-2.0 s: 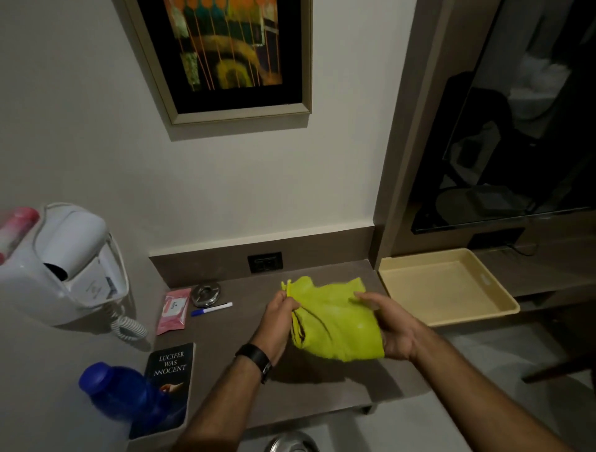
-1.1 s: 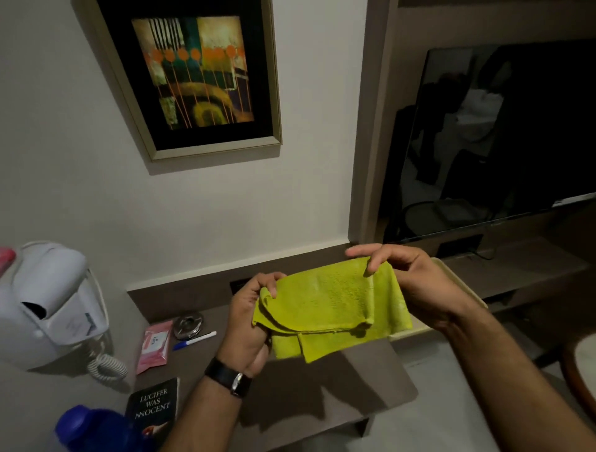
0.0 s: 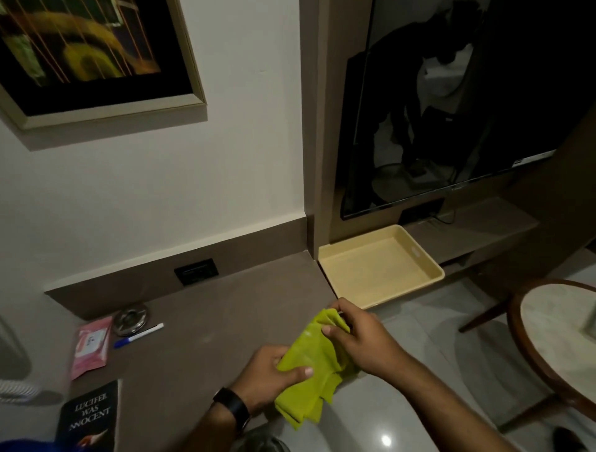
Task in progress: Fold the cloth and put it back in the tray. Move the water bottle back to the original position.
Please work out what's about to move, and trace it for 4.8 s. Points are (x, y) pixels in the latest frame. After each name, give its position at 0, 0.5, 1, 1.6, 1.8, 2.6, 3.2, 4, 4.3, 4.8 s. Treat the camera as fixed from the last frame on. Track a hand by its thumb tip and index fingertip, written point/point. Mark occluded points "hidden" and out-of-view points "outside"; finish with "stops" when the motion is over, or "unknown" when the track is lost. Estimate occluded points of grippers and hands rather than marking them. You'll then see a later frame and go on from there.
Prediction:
yellow-green cloth: (314, 365) (363, 291) (352, 278) stops
blue water bottle: outside outside outside outside outside outside (108, 381) (207, 294) stops
left hand: (311, 370)/(309, 363) (281, 379)/(292, 357) (249, 369)/(251, 368) (174, 390)/(180, 393) (129, 434)/(118, 432) outside (133, 383)/(98, 387) (221, 299)/(197, 293) (224, 306)/(196, 293) (129, 329)/(131, 322)
right hand: (324, 328)/(328, 321) (359, 267)/(354, 260) (359, 273)/(355, 256) (318, 299)/(311, 300) (283, 326)/(274, 330) outside (222, 386)/(209, 391) (268, 336)/(262, 339) (260, 343)/(255, 347) (283, 376)/(277, 383)

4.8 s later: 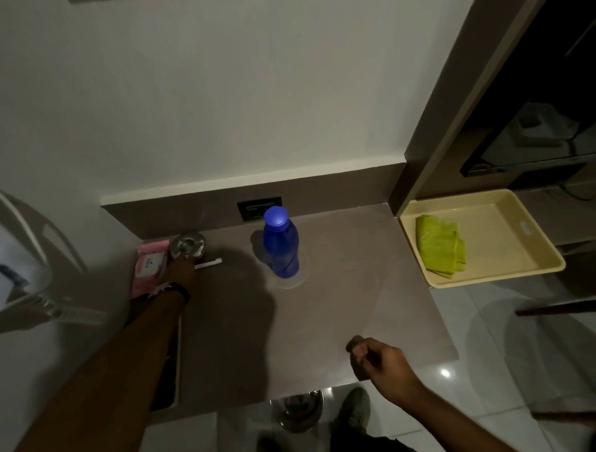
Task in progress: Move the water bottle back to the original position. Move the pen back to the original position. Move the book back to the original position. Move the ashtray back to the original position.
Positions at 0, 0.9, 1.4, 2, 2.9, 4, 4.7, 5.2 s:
white pen with blue cap: (202, 265) (292, 279) (296, 278) (290, 279) stops
black paperback book: (168, 365) (168, 365) (168, 365) (152, 356) (294, 333) (299, 325) stops
round steel ashtray: (188, 246) (188, 246) (188, 246) (188, 246) (188, 246) (190, 246) (323, 305) (354, 258)
left hand: (190, 261)/(190, 253) (288, 285)/(286, 279) (283, 298)/(284, 296) (163, 356)/(139, 353) (297, 337)/(280, 318) (200, 255)/(188, 246) (322, 333)/(324, 316) (344, 293)/(352, 263)
right hand: (358, 351)/(353, 358) (347, 345)/(338, 343) (351, 360)/(342, 361) (339, 341)/(332, 343) (314, 344)/(319, 326) (324, 344)/(325, 326) (335, 303)/(328, 312) (361, 258)/(357, 261)

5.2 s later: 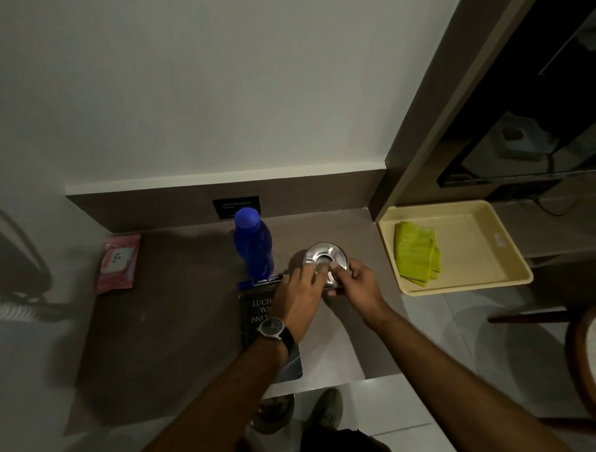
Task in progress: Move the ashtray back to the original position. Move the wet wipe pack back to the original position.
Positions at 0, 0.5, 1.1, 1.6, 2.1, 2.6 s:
round steel ashtray: (326, 264) (337, 233) (345, 227) stops
pink wet wipe pack: (118, 262) (118, 262) (118, 262) (118, 262) (119, 262) (201, 325)
left hand: (314, 299)/(324, 268) (300, 348)/(289, 298) (298, 373)/(301, 326) (280, 344)/(271, 308) (136, 286)/(123, 263) (224, 355)/(208, 329)
right hand: (333, 264)/(330, 267) (346, 233)/(346, 234) (354, 224)/(359, 233) (357, 237)/(363, 250) (276, 355)/(279, 337) (280, 354)/(279, 341)

